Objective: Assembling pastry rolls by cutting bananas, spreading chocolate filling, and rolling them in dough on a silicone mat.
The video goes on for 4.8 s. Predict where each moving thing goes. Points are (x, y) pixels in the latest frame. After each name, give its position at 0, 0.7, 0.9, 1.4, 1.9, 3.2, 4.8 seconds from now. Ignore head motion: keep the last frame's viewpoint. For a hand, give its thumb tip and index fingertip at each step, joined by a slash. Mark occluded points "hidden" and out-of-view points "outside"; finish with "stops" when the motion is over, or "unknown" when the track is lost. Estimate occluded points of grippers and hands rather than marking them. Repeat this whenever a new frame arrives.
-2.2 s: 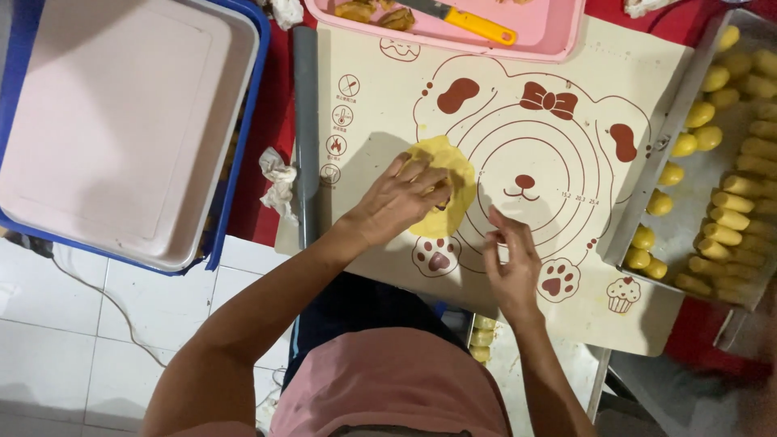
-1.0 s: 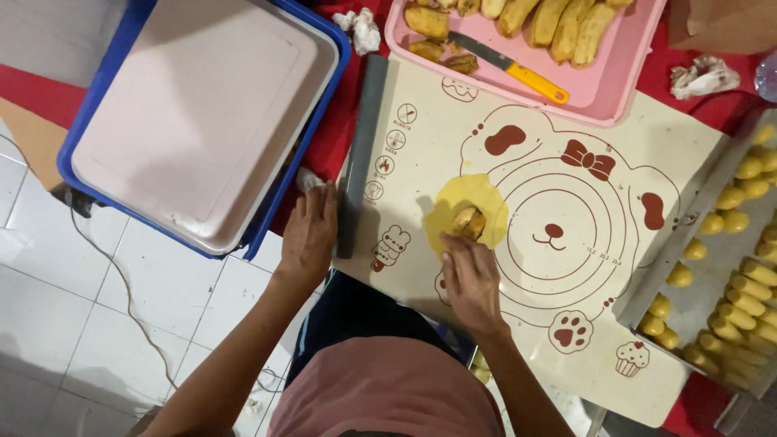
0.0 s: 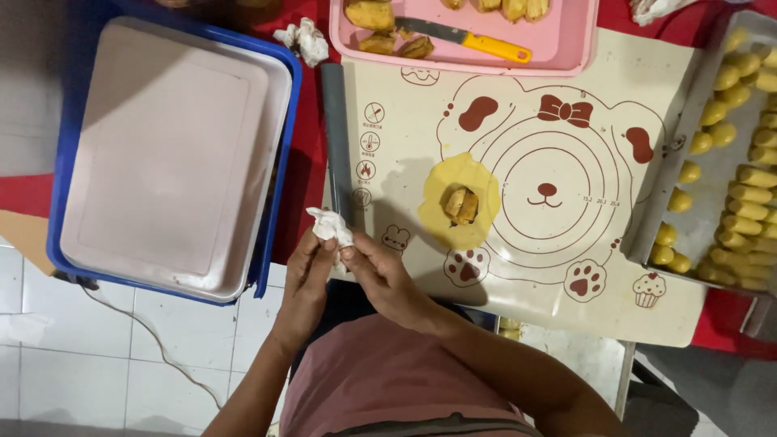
crumpled white tissue: (330, 227) (346, 211) (342, 220) (338, 227) (386, 189) (715, 36) hidden
stained crumpled tissue wad: (656, 8) (656, 8) (656, 8) (656, 8) (656, 8) (656, 8) (508, 183)
left hand: (335, 237)/(346, 251) (348, 249)/(351, 211) (340, 244)/(349, 211) (339, 234)/(338, 233) (325, 55)/(322, 35) (558, 226)/(582, 181) (620, 243)/(545, 169)
right hand: (348, 250)/(326, 244) (346, 212)/(325, 215) (337, 243)/(318, 227) (346, 232)/(345, 214) (408, 182)/(405, 176) (713, 44)/(729, 18) (525, 209)/(509, 175)

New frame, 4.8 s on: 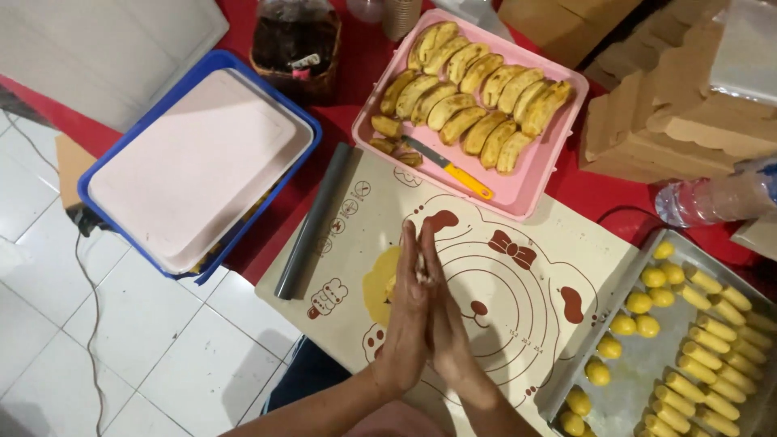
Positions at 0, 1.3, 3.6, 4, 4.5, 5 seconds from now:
stained crumpled tissue wad: (421, 267) (104, 345) (355, 78) stops
large white tissue sheet: hidden hidden outside (391, 97) (353, 277) (586, 274)
left hand: (423, 290)/(407, 232) outside (244, 228)/(245, 204) (221, 151)/(252, 136) (382, 314)/(406, 316) (403, 376)/(417, 377)
right hand: (422, 289)/(411, 251) (55, 349)/(17, 356) outside (417, 95)/(430, 75) (376, 301)/(380, 265) (603, 305)/(610, 299)

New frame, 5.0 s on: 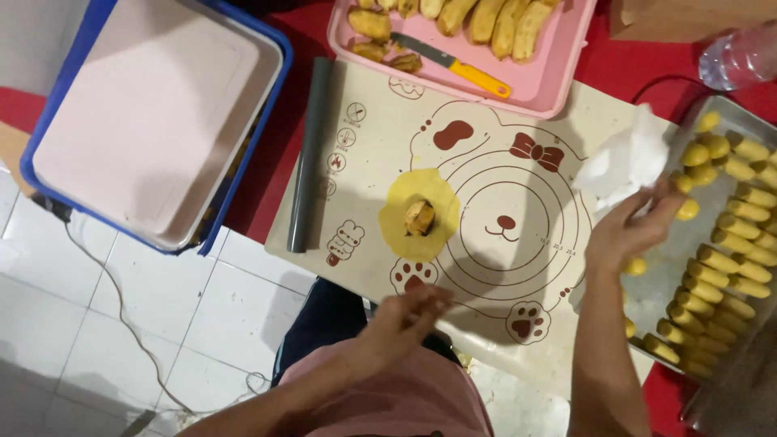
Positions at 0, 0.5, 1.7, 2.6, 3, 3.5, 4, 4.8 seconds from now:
yellow-handled knife: (453, 64) (453, 64) (573, 226) (452, 92) (439, 98) (523, 214) (446, 80) (367, 130)
stained crumpled tissue wad: outside outside outside outside outside outside (415, 10) (352, 79)
large white tissue sheet: (625, 161) (612, 129) stops
left hand: (440, 306)/(453, 303) (312, 233)/(303, 218) (329, 107)/(343, 88) outside outside outside (402, 36)/outside (375, 82)/(366, 79)
right hand: (649, 194)/(658, 186) (508, 149)/(506, 134) (562, 250)/(572, 240) (450, 117)/(457, 100) (437, 122)/(437, 109) (513, 235)/(510, 226) (438, 112)/(451, 81) (371, 177)/(363, 146)

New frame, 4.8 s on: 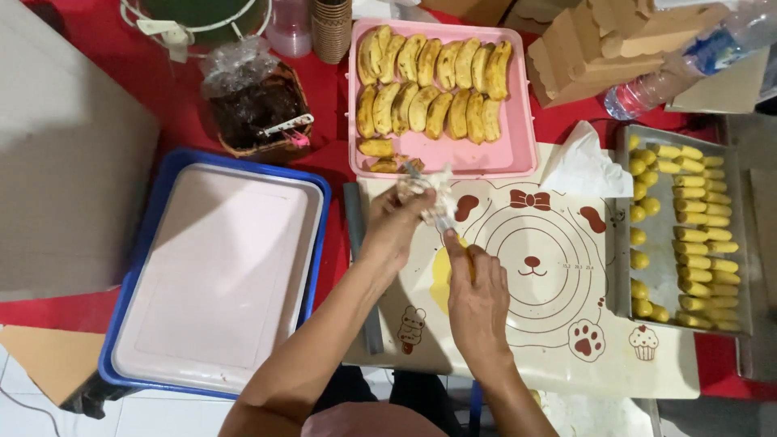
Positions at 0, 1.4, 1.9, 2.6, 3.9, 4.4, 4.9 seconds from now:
yellow-handled knife: (444, 226) (524, 328) (510, 320) (508, 312) (517, 296) (520, 293) (541, 307)
stained crumpled tissue wad: (431, 194) hidden (327, 115) stops
left hand: (439, 191)/(428, 190) (331, 120)/(304, 92) (469, 149)/(472, 137) (487, 268)/(495, 259) (488, 268)/(501, 249) (488, 266)/(502, 248) (495, 269)/(494, 266)
right hand: (460, 259)/(450, 238) (529, 350)/(531, 342) (520, 342)/(527, 323) (525, 338)/(526, 319) (542, 314)/(536, 298) (538, 313)/(533, 294) (517, 298)/(525, 282)

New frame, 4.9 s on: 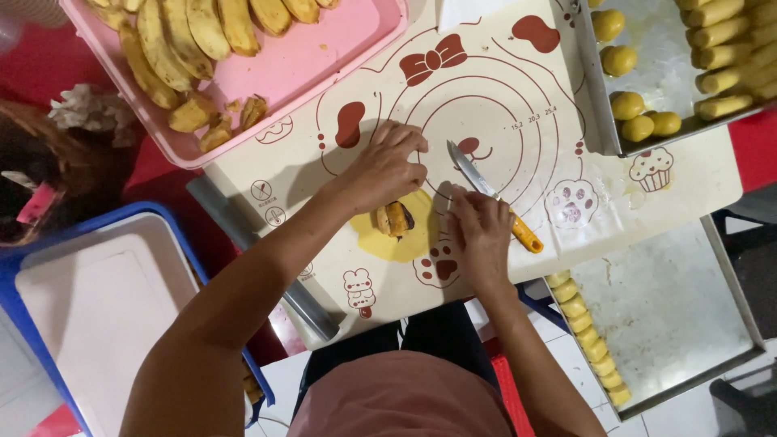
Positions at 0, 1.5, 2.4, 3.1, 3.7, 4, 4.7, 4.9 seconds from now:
flat yellow dough sheet: (393, 221) (393, 230) (390, 229) (392, 226) (385, 216) (377, 209) (386, 218) (385, 217)
left hand: (419, 185)/(415, 183) (409, 202)/(408, 206) (393, 207)/(396, 206) (387, 228)/(388, 215) (378, 217)/(376, 215) (373, 223)/(373, 219) (368, 226)/(388, 216) (369, 226)/(392, 217)
right hand: (453, 213)/(453, 191) (419, 225)/(422, 209) (418, 237)/(423, 227) (386, 238)/(404, 231) (384, 245)/(391, 236) (383, 245)/(381, 228) (419, 255)/(410, 233) (411, 260)/(399, 236)

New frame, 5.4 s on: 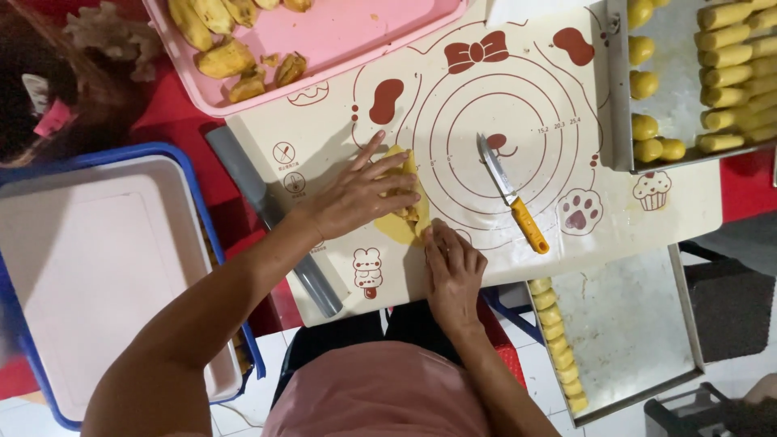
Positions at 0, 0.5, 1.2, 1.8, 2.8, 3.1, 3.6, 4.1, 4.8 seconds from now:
yellow-handled knife: (512, 197) (512, 197) (512, 197) (512, 197) (512, 197) (513, 193) (469, 101) (338, 144) (340, 126)
large white tissue sheet: (516, 10) (516, 10) (470, 211) (291, 254) (188, 169) stops
flat yellow dough sheet: (402, 200) (401, 198) (401, 198) (401, 198) (402, 196) (402, 195) (404, 184) stops
left hand: (395, 206)/(418, 200) (394, 248)/(398, 224) (491, 203)/(490, 192) (322, 267)/(295, 277) (370, 235)/(362, 237) (365, 245)/(356, 245) (380, 236)/(369, 242) (382, 241)/(375, 263) (377, 227)/(369, 247)
right hand: (431, 252)/(424, 229) (532, 70)/(534, 48) (490, 190)/(494, 198) (324, 218)/(310, 201) (387, 179)/(374, 179) (491, 231)/(503, 198) (452, 160)/(450, 127) (332, 187)/(337, 199) (333, 176)/(343, 178)

